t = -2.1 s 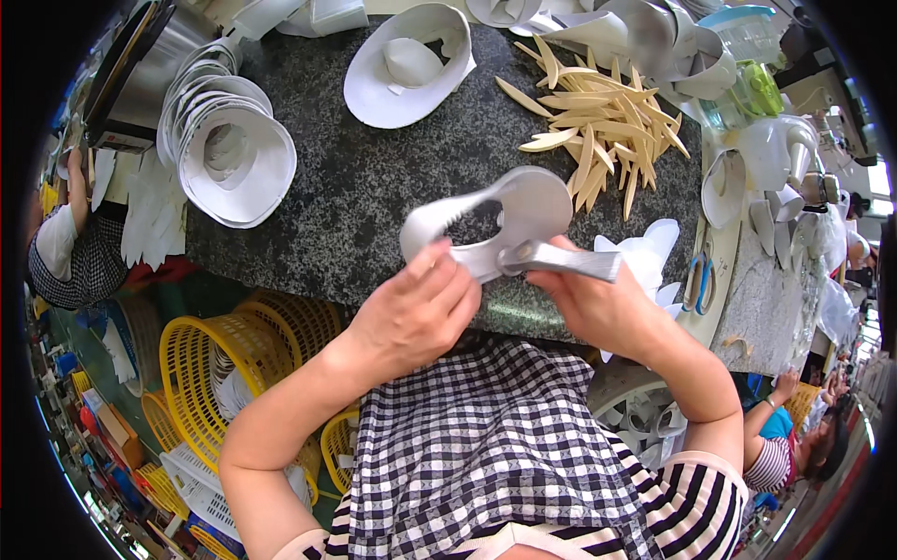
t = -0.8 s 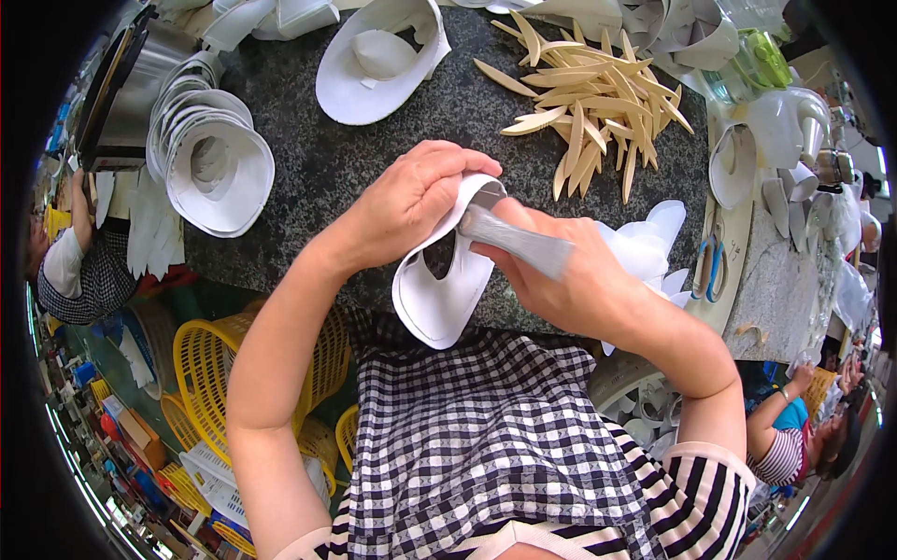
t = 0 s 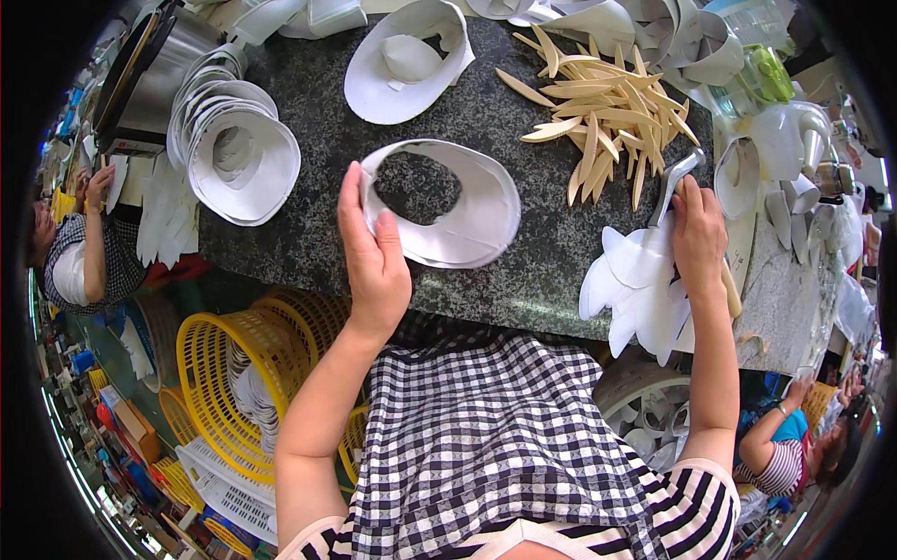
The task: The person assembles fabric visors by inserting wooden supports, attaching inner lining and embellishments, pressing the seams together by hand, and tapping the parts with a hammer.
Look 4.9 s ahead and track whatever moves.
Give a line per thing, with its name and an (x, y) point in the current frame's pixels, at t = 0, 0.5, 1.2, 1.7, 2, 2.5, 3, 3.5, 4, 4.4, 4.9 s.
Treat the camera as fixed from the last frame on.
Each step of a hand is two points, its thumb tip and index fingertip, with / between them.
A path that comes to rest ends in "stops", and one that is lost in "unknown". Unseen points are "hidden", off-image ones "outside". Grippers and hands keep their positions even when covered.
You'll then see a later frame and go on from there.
white fabric visor with jeweled trim: (446, 204) (435, 218) (444, 221) (453, 218) (451, 217) (453, 216) (455, 217) (447, 223) (458, 222) (460, 220) (463, 212)
left hand: (385, 212)/(353, 166) (383, 286)/(405, 255) (417, 293)/(436, 264) (426, 309)/(435, 284) (430, 304)/(433, 287) (436, 305)/(457, 279) (436, 308)/(441, 294) (439, 289)/(453, 276) (440, 309)/(449, 283) (459, 294)/(458, 270) (454, 272)/(457, 260)
right hand: (679, 200)/(686, 179) (462, 309)/(437, 252) (539, 289)/(505, 257) (524, 275)/(481, 243) (517, 280)/(483, 240) (527, 288)/(481, 256) (536, 252)/(508, 221) (523, 266)/(494, 231) (523, 292)/(507, 261) (506, 292)/(498, 275) (504, 301)/(477, 277)

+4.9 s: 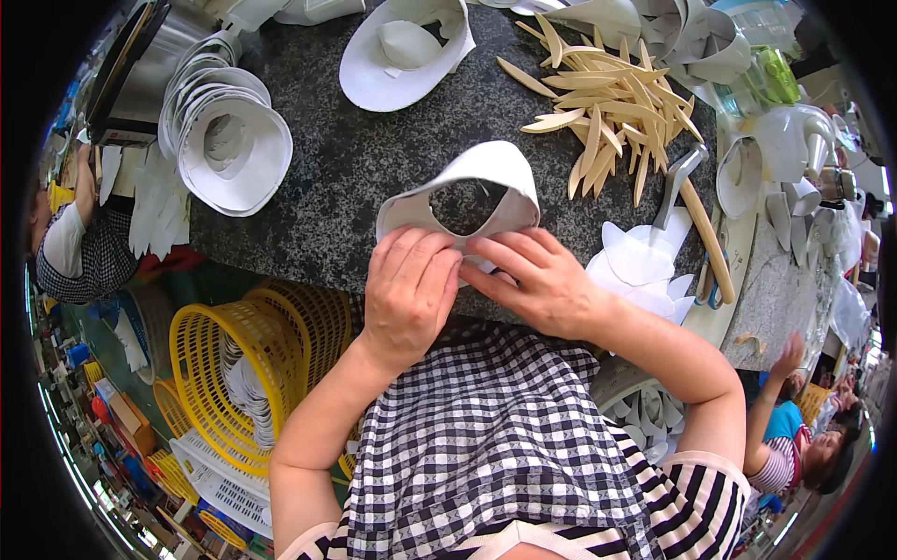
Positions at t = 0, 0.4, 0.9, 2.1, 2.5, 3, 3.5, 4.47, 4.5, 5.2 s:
white fabric visor with jeweled trim: (461, 203) (464, 214) (469, 212) (461, 216) (465, 217) (462, 217) (483, 230) (500, 221) (499, 220) (487, 218)
left hand: (451, 265)/(454, 252) (451, 270)/(456, 258) (453, 270)/(460, 262) (410, 295)/(433, 265) (369, 267)/(398, 204) (401, 279)/(403, 222) (448, 306)/(415, 251) (459, 275)/(480, 249) (457, 276)/(479, 253) (470, 249)/(478, 240)
right hand: (501, 295)/(474, 270) (498, 301)/(474, 264) (499, 301)/(478, 261) (509, 309)/(471, 266) (523, 300)/(488, 263) (522, 291)/(502, 262) (485, 317)/(480, 294) (504, 295)/(504, 275) (506, 304)/(504, 284) (513, 305)/(505, 273)

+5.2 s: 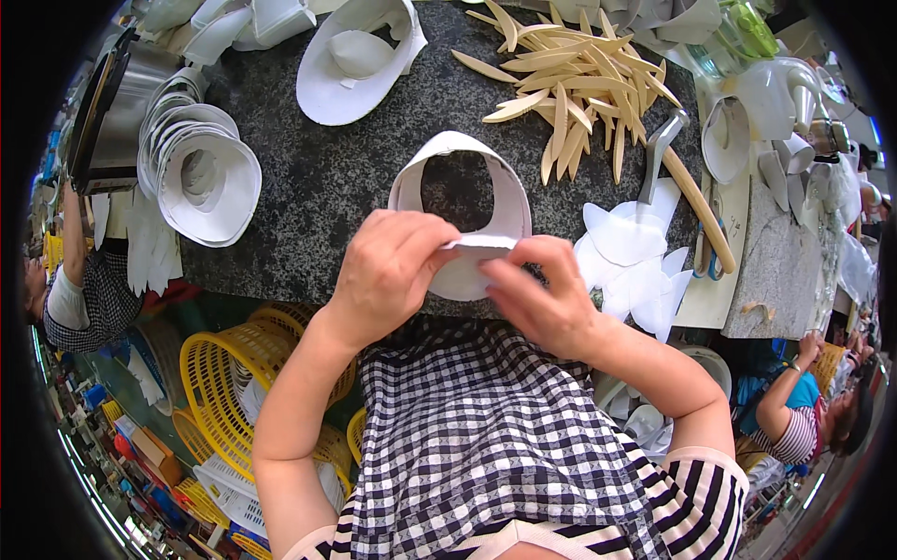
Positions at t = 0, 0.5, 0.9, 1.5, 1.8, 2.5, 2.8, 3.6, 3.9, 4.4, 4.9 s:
white fabric visor with jeweled trim: (460, 214) (464, 216) (463, 219) (465, 224) (464, 218) (435, 222) (430, 225) (432, 192) (444, 175) (431, 164) (408, 214)
left hand: (445, 248)/(451, 238) (425, 259)/(446, 241) (428, 263)/(456, 249) (406, 295)/(435, 277) (396, 291)/(430, 272) (370, 282)/(400, 255) (371, 201)/(383, 202) (312, 138)/(393, 174) (309, 154)/(404, 145) (297, 165)/(362, 151) (342, 179)/(374, 211)
right hand: (500, 299)/(484, 268) (512, 263)/(487, 239) (511, 272)/(486, 248) (548, 289)/(503, 266) (520, 316)/(473, 284) (482, 329)/(450, 288) (545, 202)/(505, 158) (501, 145)/(466, 158) (502, 132)/(471, 139) (478, 125)/(459, 132) (405, 215)/(420, 219)

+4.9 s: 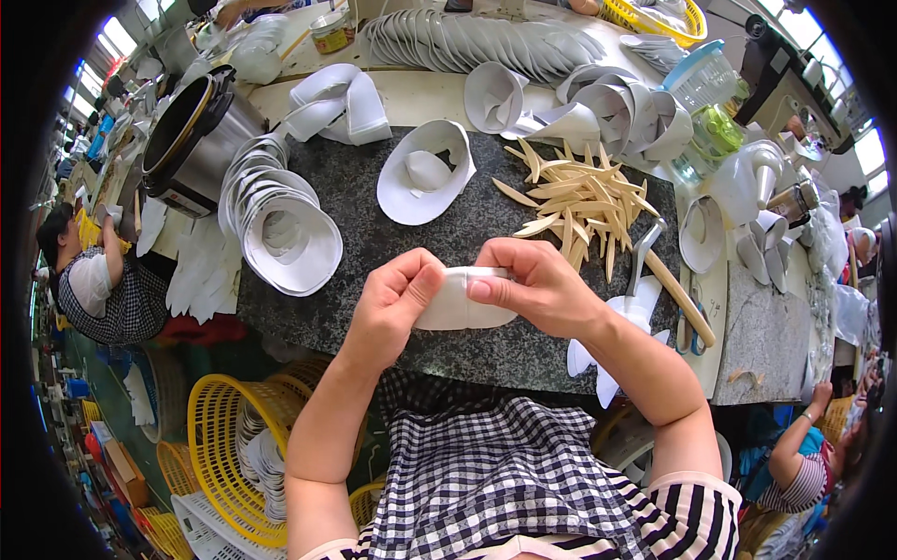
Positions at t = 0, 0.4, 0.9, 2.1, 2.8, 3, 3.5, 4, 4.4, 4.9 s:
white fabric visor with jeweled trim: (462, 298) (430, 320) (294, 243) stops
white fabric visor with inner flap: (425, 172) (425, 172) (425, 172) (425, 172) (459, 261) (466, 279) (470, 293) (470, 292) (471, 293) (486, 308)
white crescent lining piece: hidden hidden hidden (602, 331) (590, 259) (453, 310) (471, 335) (471, 336) (482, 329) (505, 258)
left hand: (433, 263)/(446, 290) (398, 279)/(415, 249) (266, 217)/(246, 166) (582, 392)/(595, 368) (444, 333)/(463, 315) (452, 358)/(472, 342) (445, 336)/(439, 342) (450, 339)/(439, 345) (435, 339)/(458, 322) (447, 259)/(451, 239)
right hand: (470, 293)/(473, 301) (481, 261)/(467, 259) (465, 273)/(466, 278) (611, 352)/(619, 317) (606, 286)/(603, 253) (493, 304)/(484, 291) (497, 328)/(497, 306) (488, 327)/(499, 314) (514, 341)/(515, 329) (516, 234)/(509, 247)

